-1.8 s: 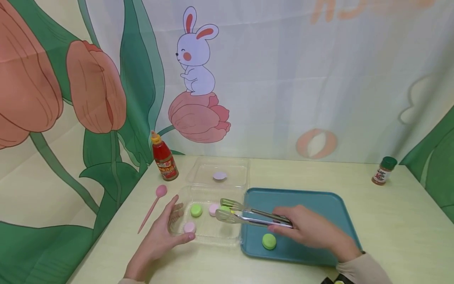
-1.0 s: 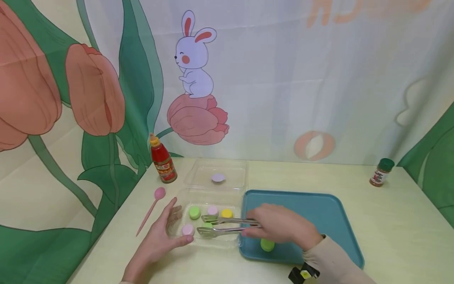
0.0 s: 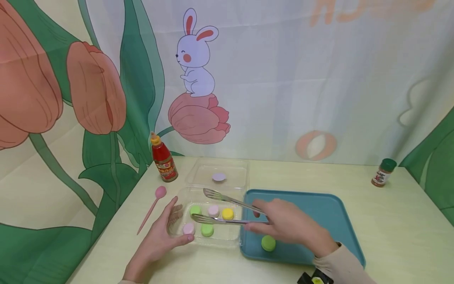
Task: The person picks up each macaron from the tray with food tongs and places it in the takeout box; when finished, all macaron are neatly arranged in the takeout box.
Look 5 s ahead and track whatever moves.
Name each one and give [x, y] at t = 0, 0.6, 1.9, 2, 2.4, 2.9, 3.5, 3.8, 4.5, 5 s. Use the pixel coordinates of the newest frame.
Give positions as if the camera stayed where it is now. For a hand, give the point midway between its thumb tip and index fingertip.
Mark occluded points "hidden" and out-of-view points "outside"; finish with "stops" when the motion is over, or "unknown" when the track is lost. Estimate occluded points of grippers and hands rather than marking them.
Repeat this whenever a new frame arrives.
metal food tongs: [235, 213] [276, 193] [303, 246] [303, 247] [303, 248] [303, 245] [307, 233] [299, 224] [267, 220] [259, 225]
green macaron: [268, 243] [268, 243] [268, 243] [268, 243] [268, 243] [271, 237] [274, 222] [266, 214] [234, 213] [228, 225]
right hand: [248, 217] [283, 204] [312, 249] [311, 250] [311, 250] [311, 250] [318, 242] [312, 233] [283, 223] [272, 226]

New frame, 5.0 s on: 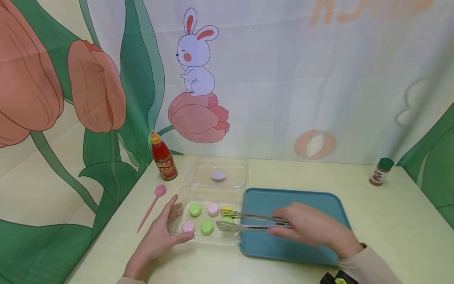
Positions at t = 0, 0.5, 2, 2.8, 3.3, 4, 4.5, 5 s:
metal food tongs: [258, 223] [253, 223] [262, 205] [338, 180] [383, 200] [384, 220] [380, 226] [379, 226]
right hand: [271, 224] [261, 225] [272, 214] [334, 194] [373, 205] [380, 223] [376, 228] [377, 220]

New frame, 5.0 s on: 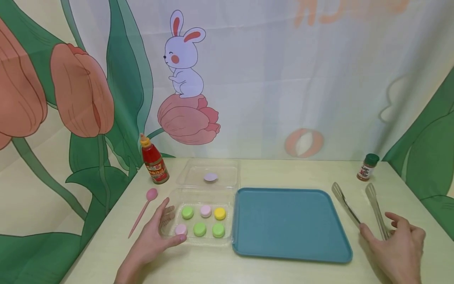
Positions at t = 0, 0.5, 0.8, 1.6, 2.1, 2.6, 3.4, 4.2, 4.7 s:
right hand: [365, 215] [360, 208] [350, 199] [274, 174] [242, 179] [238, 185] [237, 184] [237, 191] [234, 196]

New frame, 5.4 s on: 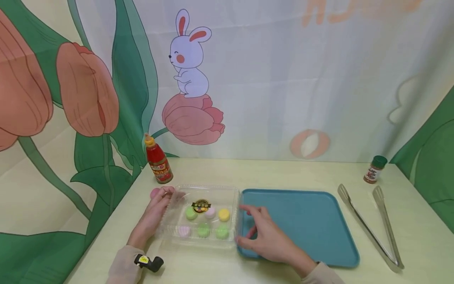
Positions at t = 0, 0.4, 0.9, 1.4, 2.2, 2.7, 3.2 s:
left hand: [177, 189] [169, 190] [168, 213] stops

